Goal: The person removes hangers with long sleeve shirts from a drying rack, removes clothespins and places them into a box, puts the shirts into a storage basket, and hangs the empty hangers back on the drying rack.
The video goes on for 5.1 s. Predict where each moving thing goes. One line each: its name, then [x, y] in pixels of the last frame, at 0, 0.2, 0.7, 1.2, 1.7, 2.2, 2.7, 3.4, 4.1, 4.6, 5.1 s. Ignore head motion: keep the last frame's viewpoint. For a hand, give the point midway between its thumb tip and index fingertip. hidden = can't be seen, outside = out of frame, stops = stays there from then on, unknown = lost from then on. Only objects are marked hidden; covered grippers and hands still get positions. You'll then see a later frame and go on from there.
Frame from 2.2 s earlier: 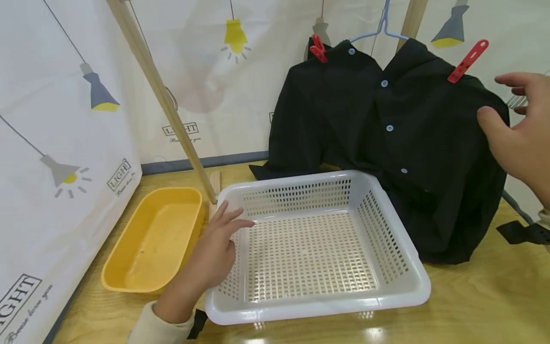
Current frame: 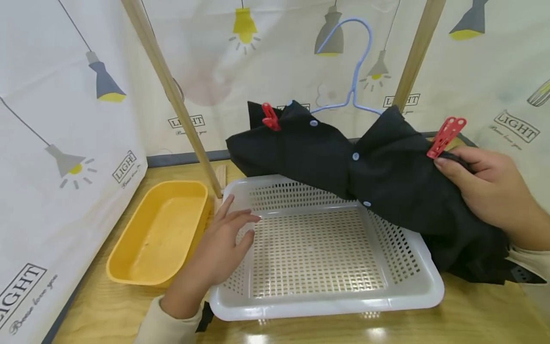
black long sleeve shirt: [374, 182] [360, 190] [345, 203] [341, 205] [340, 204] [339, 204] [338, 206] [338, 209] [335, 213] [336, 216] [332, 222]
light blue hanger: [353, 96] [340, 122] [321, 147] [319, 152] [321, 151] [326, 147] [319, 154] [312, 160] [305, 166] stops
red clothespin: [271, 118] [265, 140] [253, 164] [247, 170] [247, 169] [249, 165] [247, 174] [249, 183] [242, 195] [242, 193] [236, 194]
red clothespin: [445, 138] [422, 158] [399, 179] [397, 186] [400, 186] [403, 185] [400, 186] [393, 185] [387, 188] [389, 191] [392, 195]
left hand: [259, 222] [258, 218] [256, 213] [254, 211] [239, 203] [238, 199] [217, 194] [231, 205] [229, 211] [230, 208] [219, 208]
right hand: [428, 166] [411, 183] [390, 200] [383, 204] [384, 204] [385, 202] [383, 202] [384, 201] [381, 205] [383, 210] [386, 215]

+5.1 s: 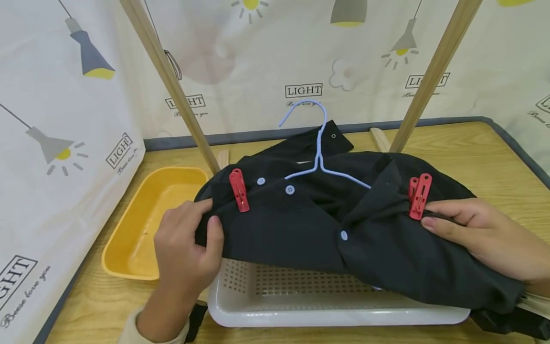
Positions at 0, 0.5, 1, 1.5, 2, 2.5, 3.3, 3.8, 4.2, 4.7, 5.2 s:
light blue hanger: [319, 160] [319, 171] [311, 186] [308, 185] [307, 184] [310, 189] stops
red clothespin: [239, 190] [243, 201] [247, 225] [250, 222] [250, 221] [255, 223] [258, 225] [256, 227] [255, 229] [254, 226] [255, 224]
red clothespin: [419, 196] [417, 203] [410, 206] [403, 202] [400, 200] [398, 206] stops
left hand: [219, 207] [223, 217] [233, 240] [245, 223] [251, 211] [258, 212] [263, 214] [261, 219] [258, 222] [258, 215] [256, 207]
right hand: [409, 217] [408, 228] [401, 228] [399, 217] [398, 213] [396, 216] stops

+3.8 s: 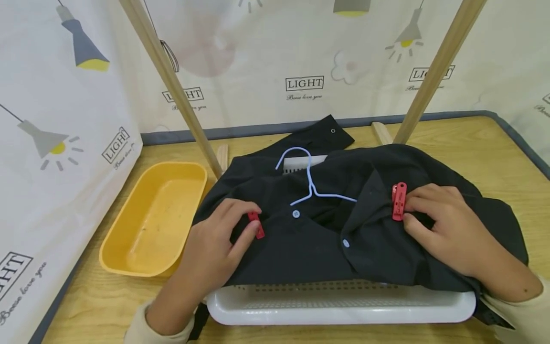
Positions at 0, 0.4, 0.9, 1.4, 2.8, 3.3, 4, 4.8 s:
left hand: [262, 216] [259, 219] [258, 212] [256, 204] [253, 213] [253, 215] stops

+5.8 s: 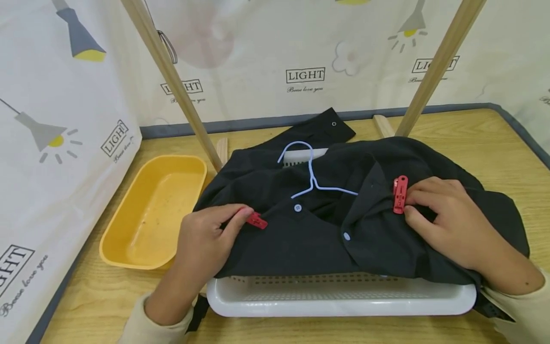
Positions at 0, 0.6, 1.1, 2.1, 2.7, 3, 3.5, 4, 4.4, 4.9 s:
red clothespin: [255, 220] [252, 213] [247, 209] [244, 204] [239, 197] [233, 193] [223, 189] [186, 177] [177, 190] [173, 201]
left hand: [255, 211] [248, 204] [245, 203] [246, 202] [244, 197] [238, 195] [228, 190] [199, 179] [189, 190] [183, 202]

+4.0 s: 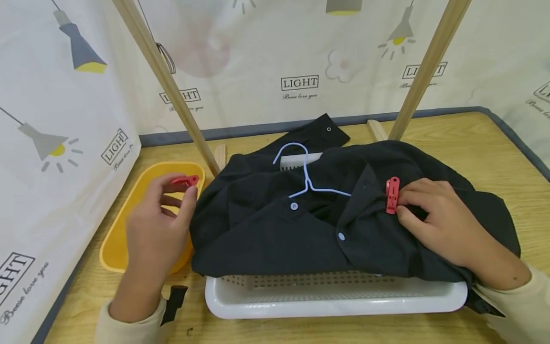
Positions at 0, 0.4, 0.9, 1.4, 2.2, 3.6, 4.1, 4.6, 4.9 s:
red clothespin: [184, 182] [176, 195] [172, 206] [178, 217] [184, 219] hidden hidden [181, 220] [181, 220]
left hand: [197, 183] [188, 195] [182, 207] [188, 216] [190, 217] [206, 196] [254, 211] [280, 218] [280, 221]

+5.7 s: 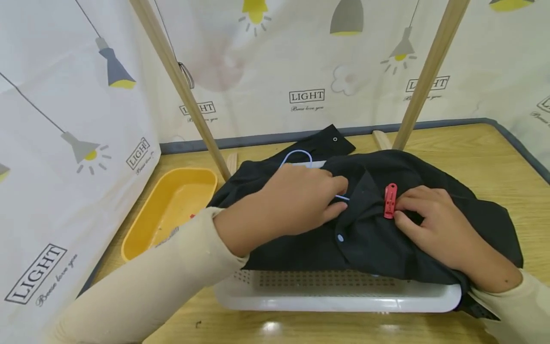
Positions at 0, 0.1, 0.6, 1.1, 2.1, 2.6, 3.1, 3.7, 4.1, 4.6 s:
left hand: [338, 201] [343, 196] [374, 185] [385, 191] [384, 194] [382, 194] [383, 193] [384, 191] stops
right hand: [388, 212] [388, 212] [387, 213] [387, 213] [396, 202] [397, 205] [393, 204] stops

